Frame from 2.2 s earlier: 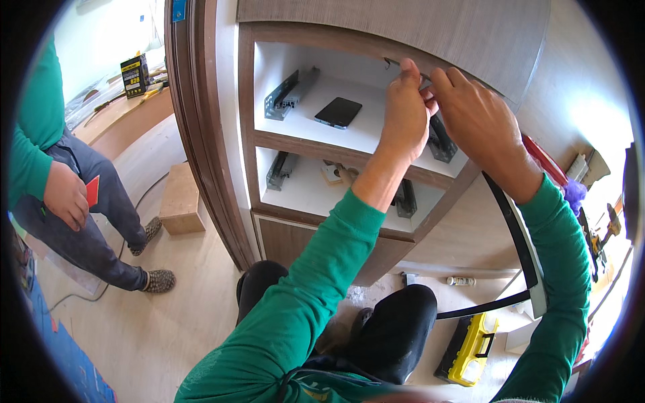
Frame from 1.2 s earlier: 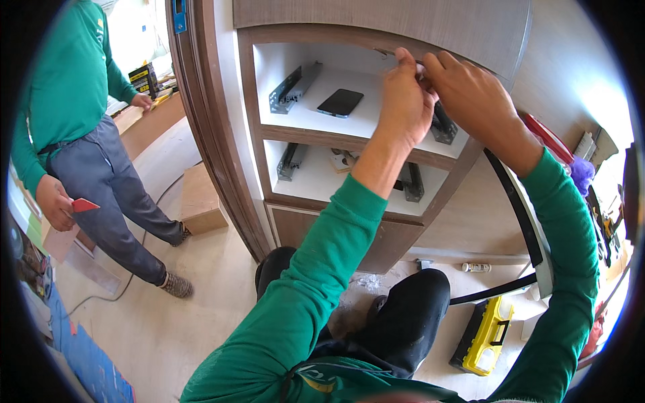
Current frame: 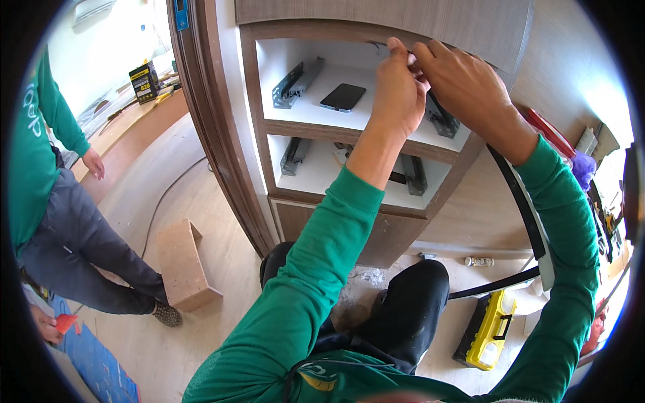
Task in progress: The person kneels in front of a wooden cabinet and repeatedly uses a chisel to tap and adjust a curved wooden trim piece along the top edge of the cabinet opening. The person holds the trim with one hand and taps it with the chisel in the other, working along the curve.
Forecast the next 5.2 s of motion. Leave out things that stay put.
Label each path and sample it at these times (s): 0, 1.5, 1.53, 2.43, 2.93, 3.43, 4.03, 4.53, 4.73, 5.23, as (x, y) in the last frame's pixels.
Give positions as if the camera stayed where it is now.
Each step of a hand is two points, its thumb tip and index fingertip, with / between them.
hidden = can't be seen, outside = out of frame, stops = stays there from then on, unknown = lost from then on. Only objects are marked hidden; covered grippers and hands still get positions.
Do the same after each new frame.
wood-handled steel chisel: (411, 57) (408, 61) (407, 60) (399, 56) (406, 57) (390, 53) (394, 54) stops
left hand: (386, 35)/(415, 50) (389, 37)/(417, 58) (388, 37)/(415, 56) (386, 39)/(409, 55) (394, 42)/(416, 59) (371, 35)/(395, 49) (380, 36)/(400, 56) (389, 40)/(412, 59) (384, 37)/(409, 57) (377, 33)/(400, 50)
right hand: (431, 72)/(427, 53) (427, 76)/(426, 57) (426, 75)/(425, 56) (422, 73)/(419, 52) (428, 76)/(424, 58) (418, 72)/(416, 58) (418, 70)/(414, 55) (418, 73)/(415, 54) (416, 72)/(413, 54) (410, 67)/(408, 53)

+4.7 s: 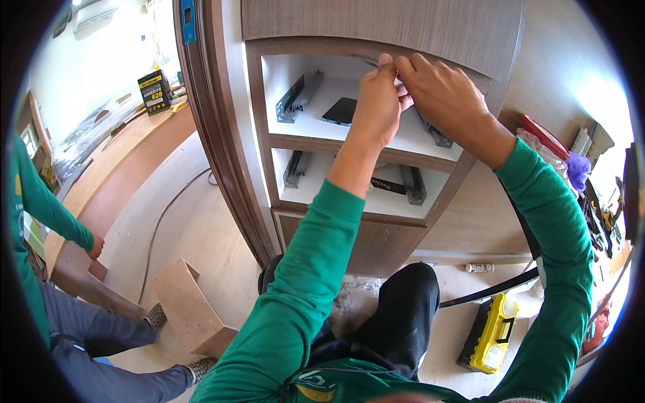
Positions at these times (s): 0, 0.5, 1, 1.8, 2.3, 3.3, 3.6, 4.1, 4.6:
left hand: (384, 53)/(408, 72) (378, 49)/(399, 65) (387, 52)/(411, 70) (383, 51)/(406, 60) (386, 53)/(408, 65) (375, 45)/(398, 60) (376, 48)/(395, 56) (384, 52)/(402, 64) (389, 55)/(407, 68)

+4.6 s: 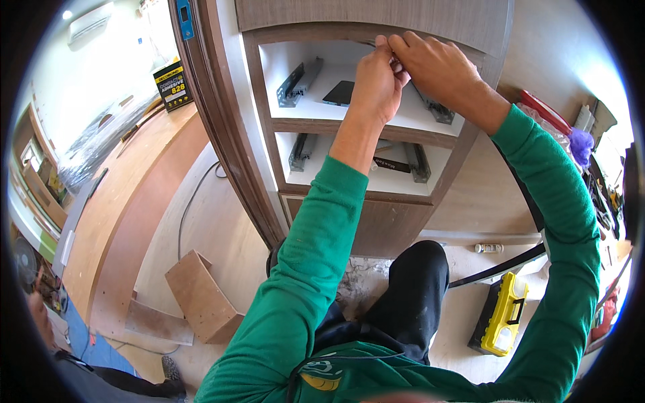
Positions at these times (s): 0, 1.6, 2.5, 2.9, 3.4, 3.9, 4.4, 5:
wood-handled steel chisel: (391, 51) (440, 61) (415, 48) (402, 43) (386, 39) (388, 40) (391, 44) (395, 46)
left hand: (380, 36)/(399, 48) (350, 39)/(353, 45) (322, 33)/(339, 36) (352, 51)/(358, 51) (358, 53)/(357, 55) (351, 53)/(359, 55) (370, 32)/(376, 39) (374, 34)/(387, 38)
right hand: (408, 60)/(404, 46) (455, 78)/(463, 68) (456, 85)/(467, 77) (419, 55)/(428, 47) (405, 48)/(410, 40) (405, 50)/(410, 41) (413, 53)/(410, 41) (413, 55)/(416, 46)

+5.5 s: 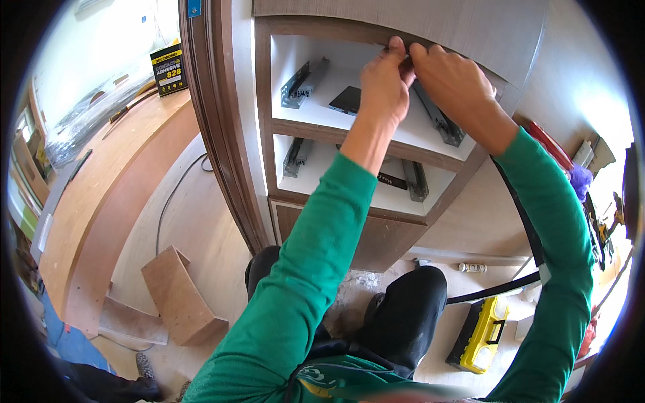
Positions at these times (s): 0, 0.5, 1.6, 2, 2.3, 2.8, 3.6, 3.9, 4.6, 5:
wood-handled steel chisel: (408, 57) (414, 55) (426, 61) (472, 94) (445, 177) (400, 209) (397, 199) (416, 189) (426, 58) (421, 47)
thin sliver of edge trim: hidden hidden hidden (367, 46) (370, 59) (343, 40) (360, 46) (369, 48) (374, 53) hidden
left hand: (397, 36)/(405, 44) (399, 39)/(412, 50) (362, 41)/(364, 43) (360, 39)/(363, 42) (353, 34)/(360, 45) (346, 41)/(333, 47) (364, 55)/(356, 51) (379, 55)/(373, 58) (368, 57)/(374, 67) (399, 37)/(418, 55)
right hand: (432, 73)/(435, 64) (430, 70)/(436, 62) (449, 81)/(454, 74) (483, 117)/(492, 131) (443, 188)/(433, 204) (401, 221)/(395, 233) (397, 210)/(389, 223) (416, 197)/(401, 207) (444, 72)/(450, 66) (443, 55)/(440, 48)

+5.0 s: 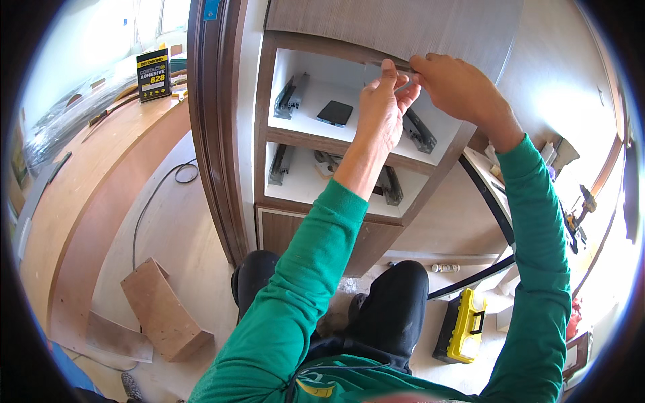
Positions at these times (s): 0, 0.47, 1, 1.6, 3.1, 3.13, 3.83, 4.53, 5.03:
left hand: (389, 60)/(402, 75) (380, 56)/(393, 63) (381, 54)/(379, 68) (373, 51)/(386, 54) (369, 52)/(384, 58) (369, 52)/(383, 58) (366, 48)/(382, 57) stops
right hand: (423, 76)/(420, 70) (420, 78)/(417, 68) (422, 85)/(435, 76) (419, 87)/(429, 76) (414, 88)/(426, 77) (413, 88)/(425, 77) (412, 88)/(424, 78) (407, 88)/(420, 79) (405, 86)/(417, 77)

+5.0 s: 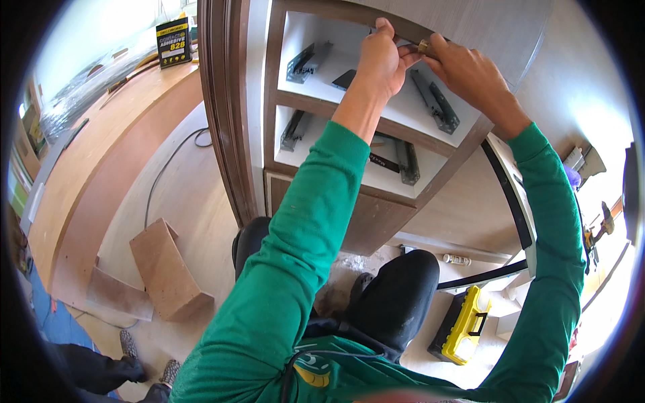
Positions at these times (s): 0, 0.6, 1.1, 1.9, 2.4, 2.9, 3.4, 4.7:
wood-handled steel chisel: (416, 45) (415, 46) (423, 45) (418, 44) (412, 41) (411, 40) (408, 38) (394, 37)
left hand: (379, 15)/(403, 21) (375, 16)/(402, 22) (382, 16)/(407, 25) (381, 16)/(405, 22) (376, 13)/(402, 19) (374, 16)/(397, 24) (369, 14)/(392, 18) (359, 12)/(386, 17)
right hand: (426, 57)/(441, 48) (426, 57)/(439, 48) (436, 59)/(447, 50) (429, 55)/(442, 47) (425, 49)/(436, 39) (423, 49)/(436, 40) (420, 50)/(430, 37) (408, 48)/(420, 38)

